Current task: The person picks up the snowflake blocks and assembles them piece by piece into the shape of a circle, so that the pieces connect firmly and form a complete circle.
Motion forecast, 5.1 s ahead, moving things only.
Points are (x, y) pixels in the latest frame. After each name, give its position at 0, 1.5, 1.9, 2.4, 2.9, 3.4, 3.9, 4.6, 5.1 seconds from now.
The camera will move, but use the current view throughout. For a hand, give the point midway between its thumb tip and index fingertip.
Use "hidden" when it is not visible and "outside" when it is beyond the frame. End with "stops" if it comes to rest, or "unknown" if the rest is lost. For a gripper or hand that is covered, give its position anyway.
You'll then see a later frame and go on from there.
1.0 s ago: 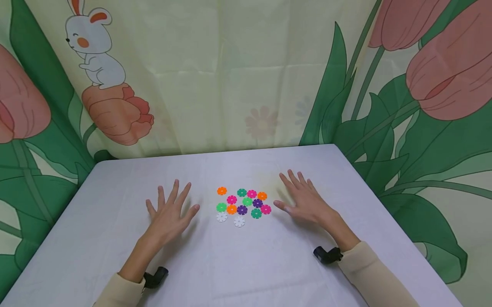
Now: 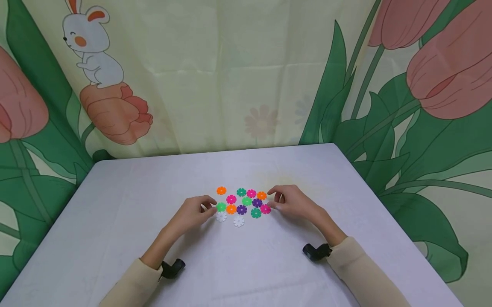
white snowflake block: (221, 217) (222, 215) (222, 216) (222, 217) (222, 217) (221, 215) (221, 214) (229, 211) (233, 214)
pink snowflake block: (265, 209) (265, 209) (265, 208) (268, 208) (269, 208) (270, 209) (269, 207) (258, 209) (250, 212)
left hand: (218, 210) (223, 218) (222, 219) (221, 220) (222, 217) (223, 218) (222, 217) (230, 216) (234, 220)
right hand: (271, 202) (267, 212) (268, 212) (270, 211) (272, 211) (273, 212) (274, 212) (264, 214) (256, 218)

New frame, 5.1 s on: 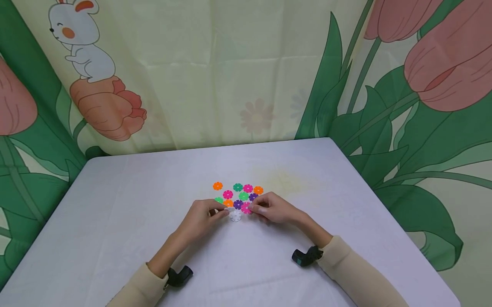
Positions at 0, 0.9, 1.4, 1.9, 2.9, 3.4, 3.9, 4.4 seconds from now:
pink snowflake block: (247, 207) (243, 212) (243, 213) stops

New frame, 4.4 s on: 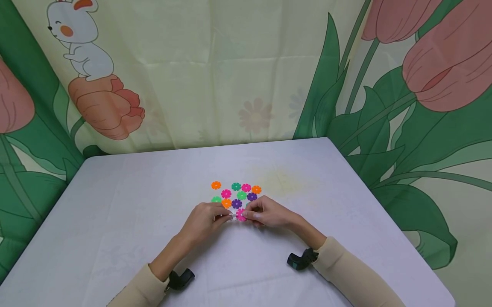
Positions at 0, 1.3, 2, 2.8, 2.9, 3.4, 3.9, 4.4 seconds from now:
white snowflake block: (232, 215) (230, 209) (230, 208) (227, 206) stops
pink snowflake block: (241, 215) (238, 215) (236, 213) (233, 209) stops
right hand: (247, 220) (243, 223) (242, 223) (247, 210) (249, 208) stops

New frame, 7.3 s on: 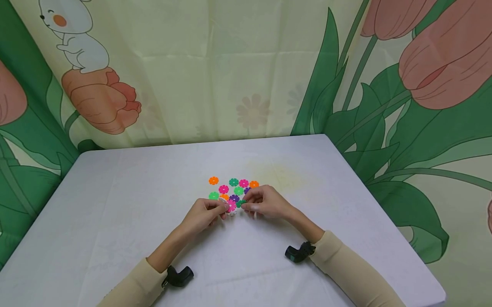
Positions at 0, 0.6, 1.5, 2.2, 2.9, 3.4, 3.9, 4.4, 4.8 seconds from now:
white snowflake block: (224, 202) (225, 202) (224, 202) (223, 202) (219, 198) (217, 194) stops
pink snowflake block: (231, 206) (231, 205) (230, 206) (230, 207) (226, 202) (222, 199) stops
teal snowflake block: (241, 203) (240, 203) (239, 204) (238, 205) (235, 202) (230, 199) stops
left hand: (231, 211) (231, 210) (230, 210) (231, 211) (228, 209) (222, 204) stops
right hand: (244, 208) (243, 207) (242, 208) (241, 209) (239, 207) (236, 212) (233, 213) (234, 213) (240, 213)

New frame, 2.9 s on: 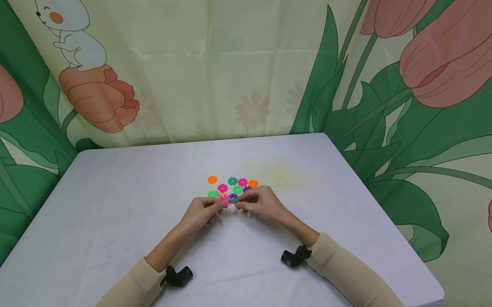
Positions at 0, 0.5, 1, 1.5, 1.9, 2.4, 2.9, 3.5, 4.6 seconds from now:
white snowflake block: (230, 211) (230, 211) (230, 211) (230, 211) (235, 212) (240, 214) (240, 212) (240, 204) (240, 203)
right hand: (238, 206) (234, 211) (232, 212) (233, 212) (239, 213) (243, 216) (245, 216) (245, 210) (245, 210)

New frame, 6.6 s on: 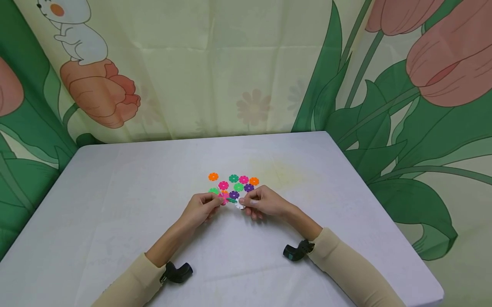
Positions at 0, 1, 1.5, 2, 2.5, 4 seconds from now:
pink snowflake block: (224, 199) (223, 199) (224, 199) (223, 194) (223, 189) (219, 189)
right hand: (245, 209) (244, 209) (244, 208) (241, 210) (241, 207) (257, 181)

